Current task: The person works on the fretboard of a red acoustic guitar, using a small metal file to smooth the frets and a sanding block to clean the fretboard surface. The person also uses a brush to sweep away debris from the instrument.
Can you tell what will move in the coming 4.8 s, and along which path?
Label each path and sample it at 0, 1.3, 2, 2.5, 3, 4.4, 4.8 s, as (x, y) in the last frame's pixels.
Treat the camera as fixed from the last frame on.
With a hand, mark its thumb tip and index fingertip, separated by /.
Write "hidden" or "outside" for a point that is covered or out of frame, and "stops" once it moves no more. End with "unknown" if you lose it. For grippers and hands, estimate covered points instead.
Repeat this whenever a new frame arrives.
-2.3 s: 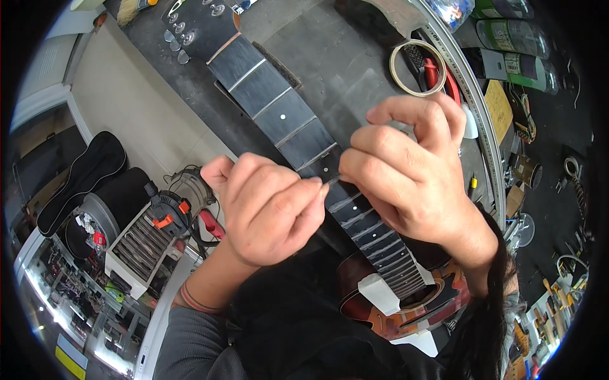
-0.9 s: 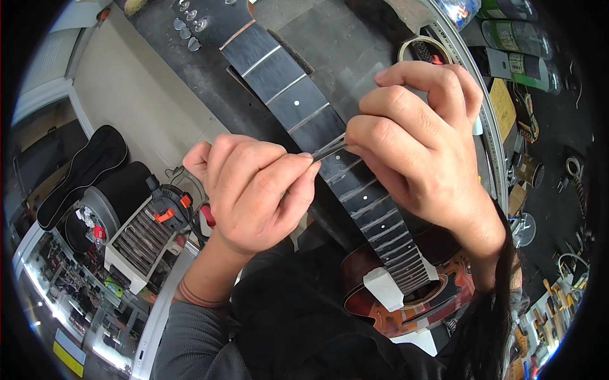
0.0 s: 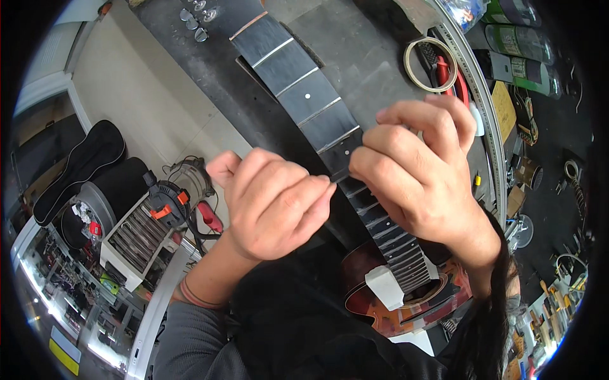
small thin metal blade: (340, 176) (323, 153) (336, 179) (346, 193) (346, 196) (348, 198) (334, 179)
left hand: (312, 179)/(319, 177) (302, 162)/(303, 161) (317, 188)/(318, 186) (323, 201)/(327, 198) (322, 204)/(328, 199) (323, 205)/(330, 199) (312, 187)/(318, 182)
right hand: (363, 172)/(365, 157) (351, 155)/(351, 139) (369, 185)/(362, 166) (372, 196)/(367, 179) (371, 200)/(367, 183) (370, 202)/(365, 185) (363, 182)/(357, 166)

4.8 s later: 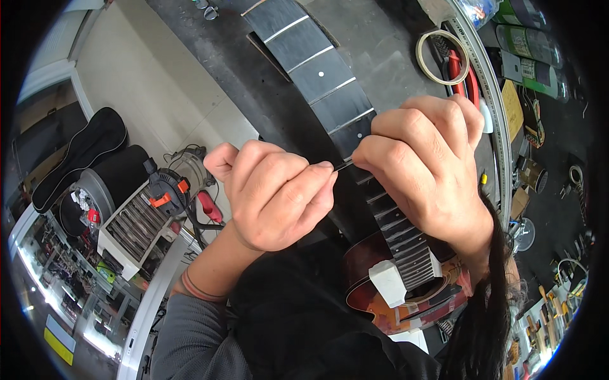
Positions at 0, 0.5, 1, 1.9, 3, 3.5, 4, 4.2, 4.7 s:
small thin metal blade: (344, 165) (345, 174) (343, 164) (362, 174) (369, 150) (369, 146) (374, 147) (383, 167) (385, 167)
left hand: (319, 175)/(327, 168) (319, 184)/(333, 177) (316, 172)/(327, 167) (330, 179)/(347, 172) (337, 167)/(358, 155) (339, 163)/(360, 151) (341, 162)/(360, 152) (348, 178)/(369, 169) (349, 173)/(370, 164)
right hand: (373, 171)/(369, 153) (373, 185)/(371, 164) (372, 167)/(369, 148) (384, 174)/(386, 158) (393, 157)/(394, 140) (394, 152)/(396, 134) (396, 155)/(398, 136) (402, 167)/(402, 149) (402, 162)/(407, 147)

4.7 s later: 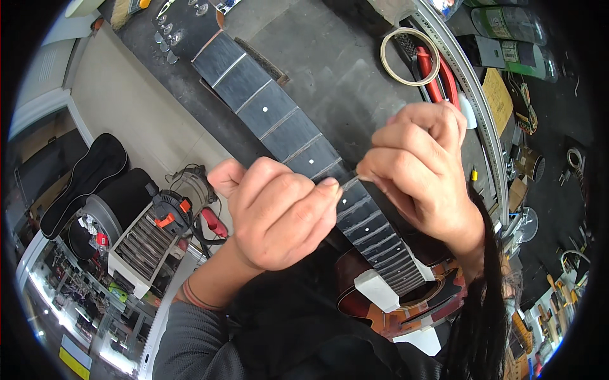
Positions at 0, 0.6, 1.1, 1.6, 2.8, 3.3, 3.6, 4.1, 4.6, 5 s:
small thin metal blade: (349, 183) (340, 162) (340, 162) (332, 166) (342, 188) (347, 182) (342, 175) (340, 165) (331, 164) (337, 190)
left hand: (318, 191)/(332, 183) (315, 180)/(326, 171) (313, 178)/(326, 170) (307, 183)/(317, 175) (313, 197)/(322, 193) (316, 192)/(328, 186) (311, 187)/(323, 181) (310, 183)/(324, 177) (304, 181)/(317, 174) (310, 194)/(319, 192)
right hand: (370, 175)/(368, 162) (365, 162)/(364, 146) (364, 159)/(363, 143) (364, 172)/(358, 154) (369, 185)/(362, 166) (371, 175)/(368, 162) (367, 167)/(364, 153) (365, 163)/(365, 148) (361, 165)/(359, 149) (366, 184)/(362, 168)

